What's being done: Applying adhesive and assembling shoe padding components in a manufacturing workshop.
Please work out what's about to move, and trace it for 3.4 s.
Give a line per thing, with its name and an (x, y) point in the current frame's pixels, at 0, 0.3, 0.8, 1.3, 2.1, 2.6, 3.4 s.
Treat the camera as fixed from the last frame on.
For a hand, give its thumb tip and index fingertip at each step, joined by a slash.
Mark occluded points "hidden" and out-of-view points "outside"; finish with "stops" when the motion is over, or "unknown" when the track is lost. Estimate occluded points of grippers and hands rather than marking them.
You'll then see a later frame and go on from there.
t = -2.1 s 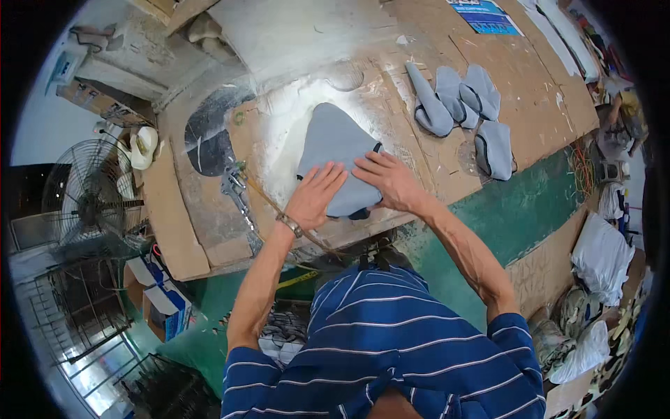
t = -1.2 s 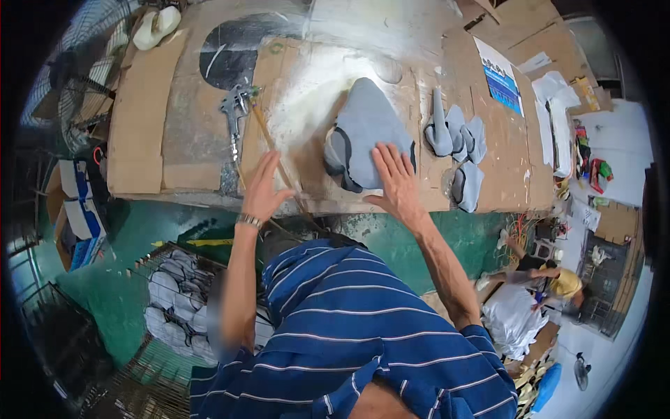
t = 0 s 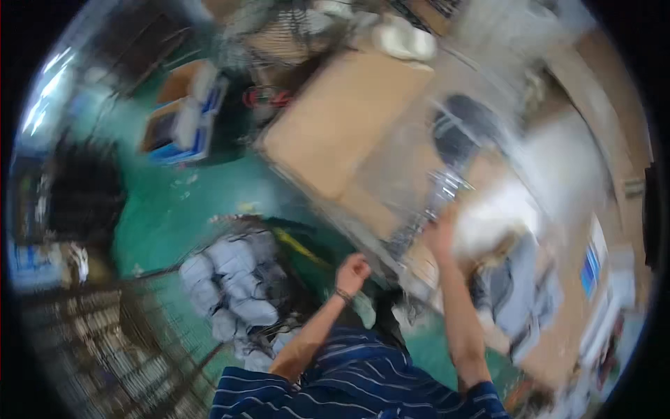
metal spray gun with green collar and hose: (442, 195) (445, 184) (479, 300) outside outside outside outside
left hand: (368, 269)/(365, 258) (320, 283)/(312, 276) (343, 272)/(340, 260) (414, 322)/(417, 312) (351, 305)/(348, 298) (328, 311)/(329, 306) (324, 287)/(327, 284)
right hand: (424, 224)/(440, 210) (429, 205)/(447, 189) (422, 286)/(429, 279) (461, 418)/(483, 409) outside outside outside

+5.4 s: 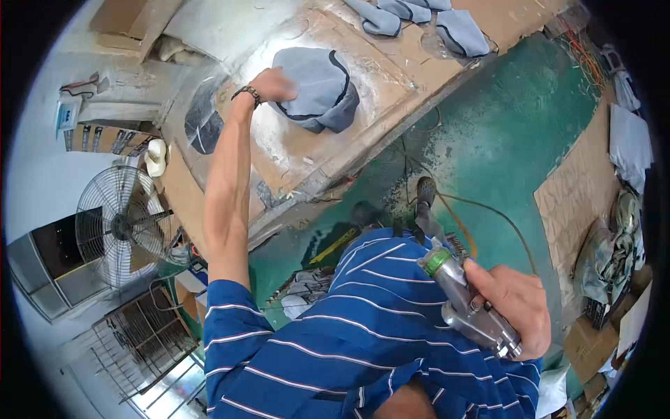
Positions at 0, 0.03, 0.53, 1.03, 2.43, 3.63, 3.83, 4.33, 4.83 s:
metal spray gun with green collar and hose: (468, 302) (475, 296) (546, 211) (530, 100) (529, 100) (569, 164) (571, 158) (559, 127) (563, 140)
gray fabric shoe padding piece with black edges: (311, 81) (311, 80) (310, 82) (303, 77) (303, 77) (307, 78) (305, 79) outside (432, 45)
left hand: (294, 97)/(292, 83) (293, 98)/(292, 84) (283, 87)/(282, 77) (319, 214)/(316, 208) (353, 238)/(352, 235) (288, 106)/(280, 101) (288, 105)/(281, 99) outside (436, 69)/(422, 50)
right hand: (472, 313)/(475, 259) (475, 312)/(476, 258) (549, 241)/(542, 177) (536, 136)/(509, 66) (536, 137)/(510, 60) (575, 190)/(551, 120) (577, 181)/(554, 114) (565, 160)/(550, 91) (569, 173)/(558, 106)

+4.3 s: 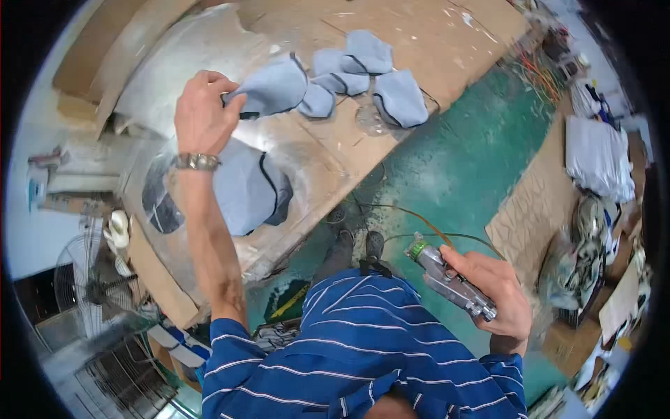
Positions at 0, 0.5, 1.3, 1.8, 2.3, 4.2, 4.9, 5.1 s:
metal spray gun with green collar and hose: (450, 278) (451, 291) (400, 322) (269, 406) outside (396, 312) (376, 354) (381, 337)
gray fabric shoe padding piece with black edges: (270, 88) (365, 122) stops
left hand: (240, 101)/(234, 93) (366, 153)/(353, 134) (308, 307)/(305, 304) (273, 291)/(271, 286) (208, 217)/(203, 205) (223, 257)/(219, 245) (294, 307)/(294, 301) (289, 300)/(288, 295)
right hand: (455, 300)/(446, 246) (455, 314)/(453, 260) (400, 337)/(391, 281) (285, 408)/(243, 385) outside (397, 329)/(390, 271) (383, 351)/(352, 318) (393, 346)/(364, 311)

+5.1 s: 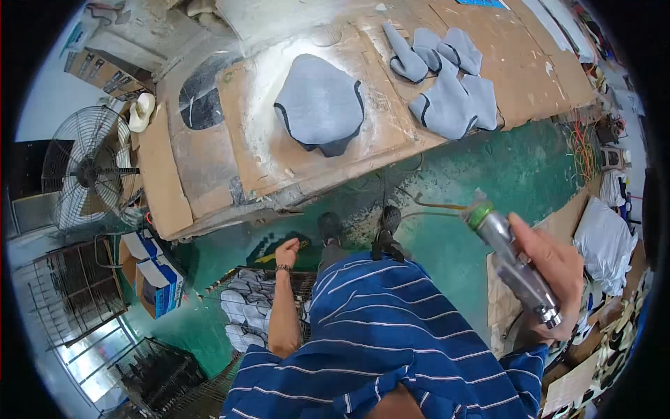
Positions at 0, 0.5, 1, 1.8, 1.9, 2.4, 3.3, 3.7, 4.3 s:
metal spray gun with green collar and hose: (510, 260) (519, 289) (531, 275) (530, 276) (529, 277) (528, 285) (526, 259) (427, 314) (356, 405)
gray fabric shoe padding piece with black edges: (319, 101) (319, 101) (319, 101) (436, 31) (455, 32) (513, 65) (502, 88) stops
left hand: (296, 245)/(297, 239) (283, 204)/(281, 195) (302, 131)/(296, 119) (419, 16)/(414, 8) (451, 14)/(444, 5) (512, 71)/(504, 53) (289, 262)/(293, 261) (294, 251)/(296, 248) (271, 199)/(273, 192)
right hand: (504, 280)/(516, 220) (511, 291)/(529, 238) (528, 278)/(539, 228) (523, 296)/(543, 246) (521, 300)/(542, 248) (520, 310)/(540, 266) (524, 269)/(533, 218) (427, 321)/(430, 257) (364, 408)/(356, 387)

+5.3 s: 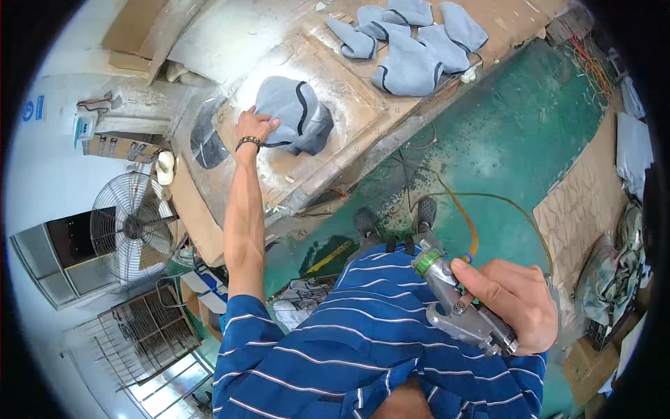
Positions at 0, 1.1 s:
metal spray gun with green collar and hose: (461, 302) (351, 148)
gray fabric shoe padding piece with black edges: (286, 110) (208, 133)
left hand: (276, 122)/(268, 115) (318, 254)/(318, 252)
right hand: (469, 312)/(463, 262) (360, 185)/(335, 105)

